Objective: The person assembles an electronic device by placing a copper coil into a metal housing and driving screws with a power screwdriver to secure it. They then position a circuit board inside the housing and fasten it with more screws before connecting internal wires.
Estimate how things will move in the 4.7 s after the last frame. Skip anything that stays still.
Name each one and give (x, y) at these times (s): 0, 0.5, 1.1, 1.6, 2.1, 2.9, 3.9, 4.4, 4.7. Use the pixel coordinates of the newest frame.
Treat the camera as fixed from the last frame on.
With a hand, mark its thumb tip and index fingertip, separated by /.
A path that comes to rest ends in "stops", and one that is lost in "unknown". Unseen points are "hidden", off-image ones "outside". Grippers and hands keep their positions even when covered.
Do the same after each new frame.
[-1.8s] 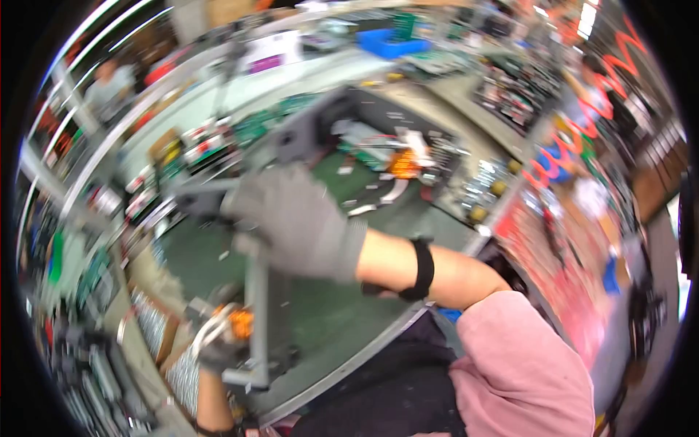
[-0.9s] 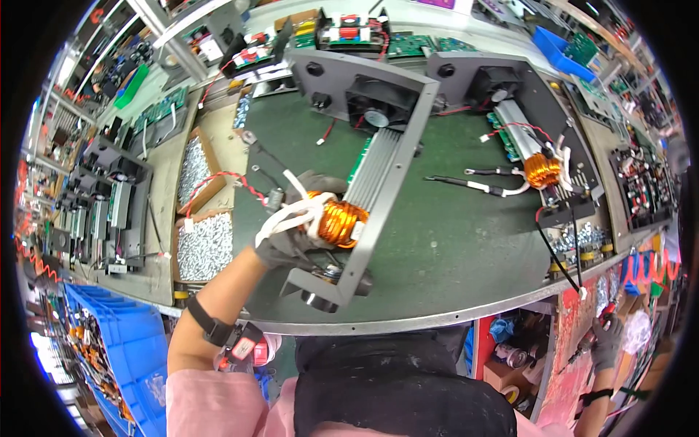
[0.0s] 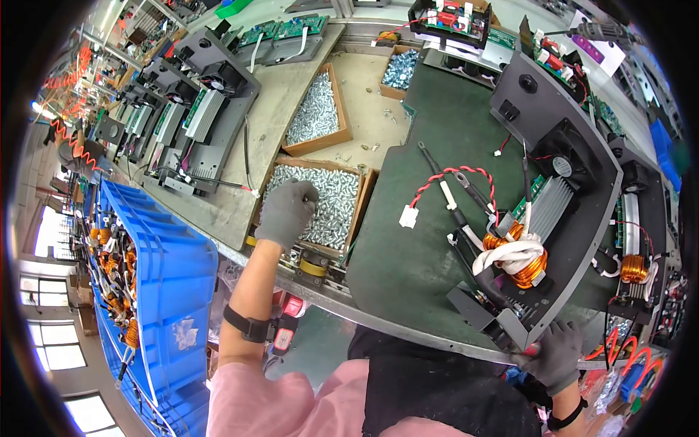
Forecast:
gray metal housing with fan and heatsink: (562, 213) (562, 213) (562, 213) (562, 213) (562, 213) (565, 230) (576, 223) stops
copper coil with white leads: (521, 260) (521, 260) (521, 260) (521, 260) (521, 260) (524, 261) (522, 272) (512, 283) (512, 272)
red and black power screwdriver: (529, 351) (493, 367) (482, 386) (492, 394) (518, 409) (551, 359) (551, 377) stops
small silver screw: hidden (294, 191) (403, 310) (416, 317) (451, 349) hidden hidden (530, 321) (529, 320)
left hand: (309, 206)/(310, 197) (278, 187)/(296, 175) (411, 301)/(431, 297) (423, 323)/(433, 324) (439, 335)/(447, 327) (497, 278)/(527, 254) (505, 268)/(517, 257) (494, 275)/(505, 265) (491, 271)/(501, 258)
right hand: (513, 357)/(539, 334) (482, 387)/(507, 356) (450, 408)/(476, 363) (453, 409)/(480, 363) (477, 424)/(505, 379) (526, 393)/(544, 356) (538, 388)/(557, 350) stops

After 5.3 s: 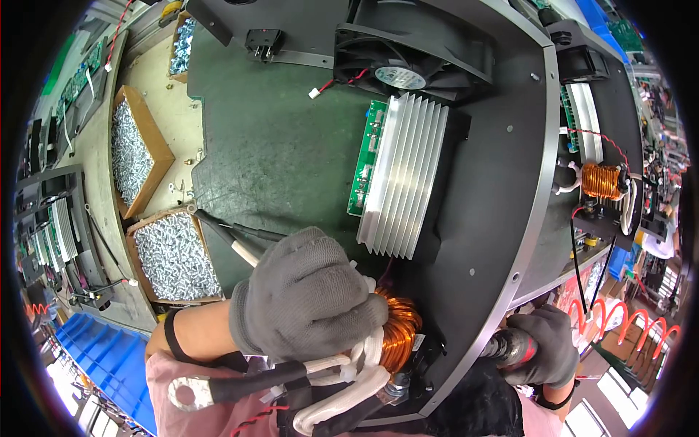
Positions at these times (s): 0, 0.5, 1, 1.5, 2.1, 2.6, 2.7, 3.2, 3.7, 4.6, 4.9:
gray metal housing with fan and heatsink: (481, 191) (478, 191) (480, 199) (450, 229) (435, 262) (371, 208) (356, 200) (319, 183) (341, 187) (127, 210) (127, 210)
copper coil with white leads: (391, 330) (391, 331) (395, 335) (383, 355) (383, 355) (383, 355) (375, 352) (292, 300) (299, 298) (76, 292) (76, 292)
red and black power screwdriver: (511, 349) (512, 345) (510, 340) (472, 362) (439, 375) (493, 337) (493, 323) (493, 310) (483, 303) (519, 279) (516, 309)
small silver screw: hidden hidden hidden hidden (355, 327) (399, 272) (388, 261) (364, 274) (367, 271) (281, 263) (281, 263)
left hand: (350, 336)/(378, 307) (348, 327)/(377, 304) (364, 317)/(377, 294) (294, 359)/(304, 340) (368, 385)/(367, 374) (320, 361)/(307, 343) (295, 352)/(261, 310) (277, 292)/(281, 259) (293, 308)/(298, 260) (249, 355)/(248, 329) (440, 363)/(424, 344)
right hand: (495, 370)/(510, 325) (495, 370)/(514, 322) (495, 372)/(526, 312) (464, 394)/(476, 347) (434, 396)/(451, 362) (480, 376)/(500, 324) (483, 364)/(500, 310) (494, 341)/(506, 292) (490, 323)/(505, 286) (509, 305)/(523, 267) (509, 341)/(519, 298)

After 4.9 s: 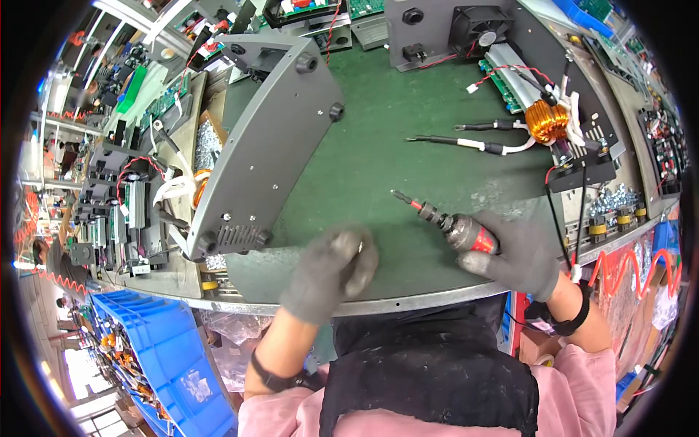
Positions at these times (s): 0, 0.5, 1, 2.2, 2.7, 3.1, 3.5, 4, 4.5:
gray metal housing with fan and heatsink: (530, 71) (530, 71) (530, 71) (436, 95) (426, 105) (415, 96) (416, 97) (408, 101) (404, 105)
copper coil with white leads: (548, 120) (548, 120) (548, 120) (410, 146) (412, 159) (414, 158) (411, 162) (397, 176) (385, 178)
red and black power screwdriver: (467, 234) (409, 259) (422, 271) (575, 213) (536, 216) (538, 212) (542, 199) (528, 226) (533, 218)
small silver screw: (360, 247) (340, 226) (352, 227) (531, 146) (482, 181) (482, 186) (482, 192) (481, 198) hidden
left hand: (360, 237)/(367, 248) (320, 213)/(337, 227) (337, 220)/(354, 224) (407, 168)/(410, 139) (397, 181)/(402, 149) (408, 177)/(406, 143) (407, 183)/(407, 143) (393, 193)/(398, 152) (372, 197)/(377, 154)
right hand: (464, 263)/(475, 229) (406, 287)/(417, 252) (421, 297)/(426, 267) (560, 263)/(567, 208) (530, 267)/(532, 204) (524, 261)/(534, 199) (535, 234)/(541, 174) (518, 277)/(524, 210) (516, 261)/(547, 191)

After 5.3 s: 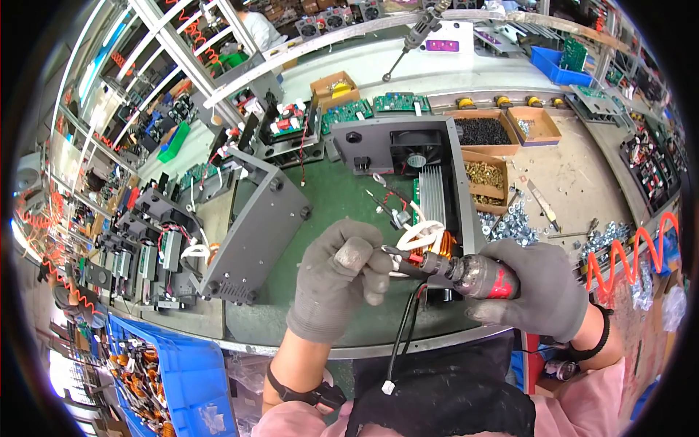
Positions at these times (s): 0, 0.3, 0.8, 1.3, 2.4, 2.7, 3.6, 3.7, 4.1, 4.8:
gray metal housing with fan and heatsink: (446, 197) (446, 197) (459, 195) (462, 205) (475, 200) (463, 198) (465, 195) (466, 191) (463, 191) (451, 203)
copper coil with white leads: (435, 243) (435, 243) (447, 242) (446, 238) (470, 228) (454, 235) (413, 253) stops
red and black power screwdriver: (481, 277) (486, 277) (553, 255) (533, 269) (573, 254) (635, 306) hidden hidden hidden hidden
gray pneumatic driver with long socket shaft: (422, 29) (422, 29) (422, 29) (422, 29) (422, 29) (422, 29) (422, 29) (422, 29) (416, 15) (570, 97)
small silver screw: (384, 249) (399, 245) (515, 200) (502, 240) (489, 240) hidden hidden hidden hidden hidden
left hand: (365, 237)/(376, 239) (391, 227)/(391, 233) (435, 250)/(443, 206) (450, 261)/(447, 222) (471, 234)/(460, 216) (455, 237)/(451, 202) (376, 267)/(396, 280) (382, 269)/(403, 266) (380, 268)/(397, 289) (390, 264)/(394, 279)
right hand: (474, 315)/(489, 260) (479, 316)/(492, 263) (553, 300)/(551, 248) (546, 292)/(539, 261) (573, 272)/(585, 239) (628, 309)/(641, 304) (442, 28)/(456, 35) (429, 21)/(441, 25) outside (571, 46)/(545, 38)

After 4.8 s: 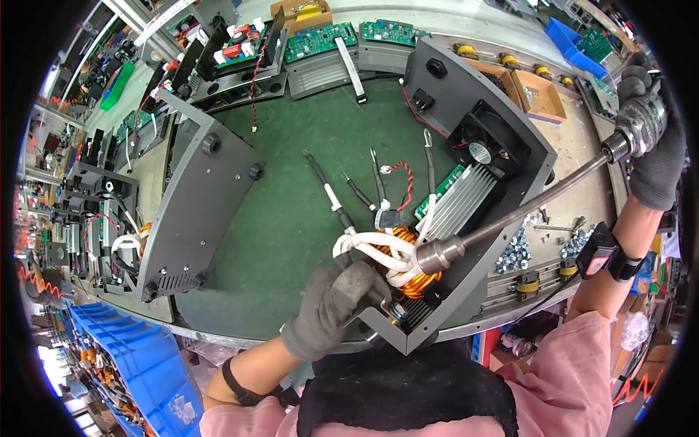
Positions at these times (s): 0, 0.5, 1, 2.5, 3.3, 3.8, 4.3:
gray metal housing with fan and heatsink: (199, 213) (199, 213) (199, 213) hidden (315, 197) (326, 199) (334, 203)
gray metal housing with fan and heatsink: (481, 213) (483, 213) (482, 222) (580, 200) stops
copper coil with white leads: (143, 240) (143, 240) (143, 240) hidden (244, 252) (255, 252) (257, 255)
copper coil with white leads: (411, 268) (413, 271) (413, 277) (533, 255) stops
gray pneumatic driver with long socket shaft: (639, 126) (602, 137) (570, 150) hidden (401, 49) (430, 80) (441, 104)

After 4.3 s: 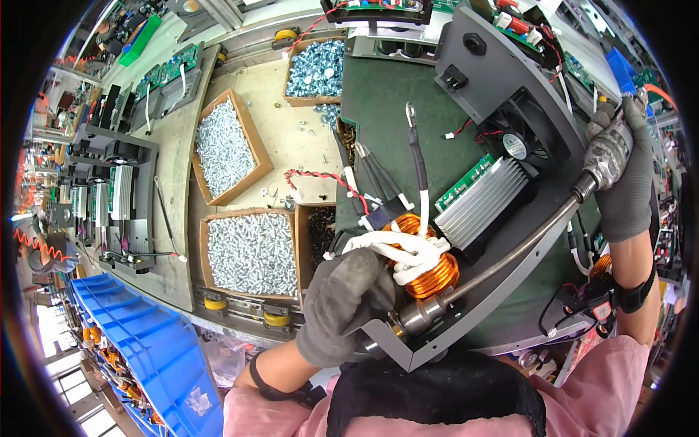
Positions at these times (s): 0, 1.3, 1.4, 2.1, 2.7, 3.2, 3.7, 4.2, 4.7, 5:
gray metal housing with fan and heatsink: (508, 213) (513, 220) (512, 223) (513, 214) (505, 236) stops
gray metal housing with fan and heatsink: (598, 262) (598, 262) (598, 262) (598, 262) (598, 262) (598, 262) (621, 256) (622, 259) (627, 263) (632, 245)
copper coil with white leads: (426, 265) (415, 284) (414, 285) (421, 282) (431, 292) (431, 292) hidden hidden hidden hidden
copper coil with white leads: (602, 271) (602, 271) (602, 271) (602, 271) (602, 271) (602, 271) (609, 259) (608, 258) (610, 261) (607, 265)
red and black power screwdriver: hidden hidden hidden hidden hidden (601, 365) (597, 346) (574, 324) (589, 318) (593, 331)
gray pneumatic driver with long socket shaft: (607, 153) hidden hidden hidden outside outside outside outside outside hidden
left hand: (392, 293)/(386, 278) (364, 287)/(370, 290) (351, 278)/(369, 287) (342, 264)/(370, 283) (329, 349)/(295, 286) (605, 358)/(624, 332) (603, 323)/(626, 293) (602, 324)/(622, 295) (602, 324)/(623, 297) (607, 338)/(639, 294)

